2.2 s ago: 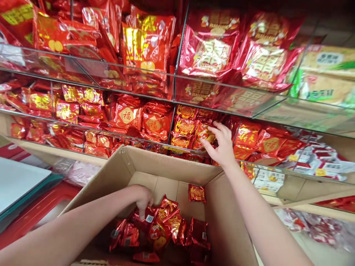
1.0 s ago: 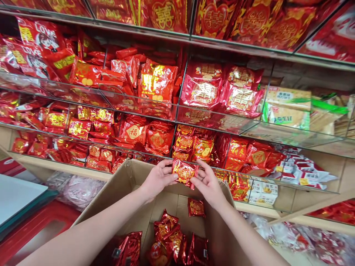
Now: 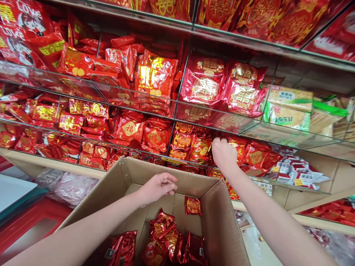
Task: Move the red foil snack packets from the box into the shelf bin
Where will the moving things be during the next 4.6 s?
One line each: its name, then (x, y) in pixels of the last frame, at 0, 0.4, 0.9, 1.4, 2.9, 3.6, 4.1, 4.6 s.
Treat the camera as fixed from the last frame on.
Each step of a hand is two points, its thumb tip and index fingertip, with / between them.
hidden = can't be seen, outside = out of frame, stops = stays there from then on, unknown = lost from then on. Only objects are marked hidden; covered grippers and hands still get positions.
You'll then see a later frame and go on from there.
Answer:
small red foil snack packet: (126, 248) (126, 248) (127, 249) (127, 250) (197, 170) hidden hidden hidden
left hand: (177, 185)/(177, 183) (177, 194)/(178, 192) unknown
right hand: (220, 145)/(218, 145) (217, 149)/(213, 150) (217, 148)/(219, 145) (190, 182)/(189, 183) (207, 174)/(208, 161) (216, 147)/(218, 146) (217, 142)/(215, 143) (189, 203)/(189, 197)

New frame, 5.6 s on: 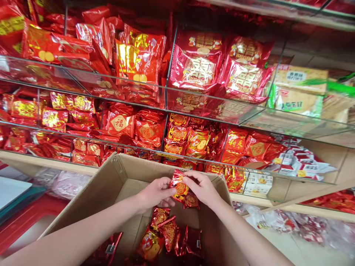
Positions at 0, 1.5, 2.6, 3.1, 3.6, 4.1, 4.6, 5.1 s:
small red foil snack packet: (160, 217) (160, 217) (159, 219) (159, 220) (159, 222) (159, 223) (159, 224) (178, 177)
left hand: (179, 191)/(178, 191) (168, 201)/(171, 200) (160, 218)/(164, 211) (153, 226)/(157, 219) unknown
right hand: (185, 179)/(182, 179) (209, 135)/(212, 135) (214, 143)/(209, 144) (199, 157)/(200, 156) (202, 152)/(203, 152) (204, 163)/(203, 161) (185, 181)/(184, 181) (185, 181)/(186, 167)

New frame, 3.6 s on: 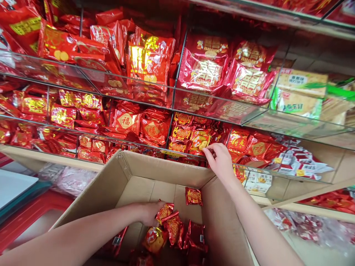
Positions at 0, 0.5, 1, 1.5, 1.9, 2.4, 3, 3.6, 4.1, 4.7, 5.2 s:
small red foil snack packet: (162, 215) (162, 217) (162, 217) (183, 173) (186, 170) (182, 181) (222, 137) (217, 129) (216, 126) (211, 130) (223, 133)
right hand: (206, 150)/(206, 150) (207, 160)/(206, 159) (189, 177)/(187, 177) (190, 176)/(190, 164) (195, 176)/(201, 169) (190, 180)/(192, 172) (222, 146)/(223, 139) (216, 135)/(223, 132) (220, 132)/(224, 131) (212, 136)/(220, 128) (221, 140)/(223, 131)

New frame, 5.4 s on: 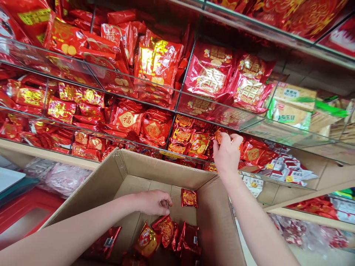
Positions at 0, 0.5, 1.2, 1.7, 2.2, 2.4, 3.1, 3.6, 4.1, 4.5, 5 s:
small red foil snack packet: (219, 137) (223, 137) (228, 134) (225, 133) hidden hidden hidden hidden hidden hidden hidden
small red foil snack packet: (165, 230) (165, 230) (165, 230) (165, 230) (165, 230) (165, 230) (165, 230) (165, 230) (168, 230) (163, 237) (185, 181)
left hand: (169, 215)/(173, 207) (188, 177)/(193, 168) (230, 139)/(226, 131) (230, 133)/(222, 131) (231, 128)/(226, 126) (234, 132)/(228, 127) (228, 129)/(222, 131) (225, 141)/(226, 134) (164, 241)/(175, 223) (170, 232)/(169, 228) (187, 171)/(183, 168)
right hand: (218, 143)/(222, 134) (220, 141)/(225, 132) (219, 155)/(223, 140) (214, 161)/(210, 155) (211, 161)/(206, 157) (211, 161)/(206, 157) (211, 160)/(206, 157) (211, 163)/(205, 159) (209, 163)/(204, 160) (208, 164)/(204, 161) (195, 172)/(195, 163)

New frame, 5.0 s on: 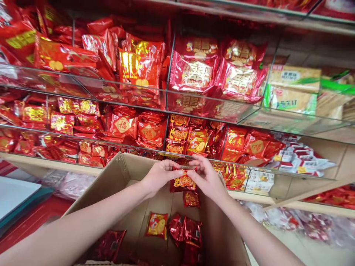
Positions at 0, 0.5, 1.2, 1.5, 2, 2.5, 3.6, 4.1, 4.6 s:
small red foil snack packet: (184, 181) (183, 172) (200, 159) (208, 135) hidden hidden hidden hidden hidden
left hand: (183, 172)/(180, 169) (177, 169)/(170, 172) (199, 175)/(197, 159) (214, 143)/(204, 132) (218, 125)/(214, 121) (226, 126)/(215, 123) (216, 121)/(215, 119) unknown
right hand: (192, 171)/(192, 163) (191, 174)/(199, 163) (204, 173)/(208, 161) (207, 171)/(205, 168) (200, 178)/(197, 177) (198, 183)/(195, 183) (192, 198)/(190, 198) (196, 226)/(196, 222) unknown

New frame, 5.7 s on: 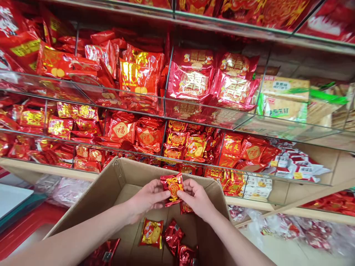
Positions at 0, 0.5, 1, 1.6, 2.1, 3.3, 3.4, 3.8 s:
small red foil snack packet: (172, 188) (178, 184) (168, 193) (180, 178) (194, 146) hidden hidden hidden
left hand: (170, 191)/(169, 187) (170, 187)/(168, 186) (170, 188)/(174, 188) (170, 184)/(173, 184) (201, 147)/(194, 141) (214, 129)/(211, 125) (212, 128)/(209, 123) (213, 127)/(210, 126)
right hand: (177, 193)/(179, 191) (183, 187)/(185, 184) (182, 205)/(175, 200) (183, 188)/(184, 180) (200, 175)/(197, 169) (194, 184)/(191, 185) (193, 184)/(191, 185) (192, 188)/(189, 188)

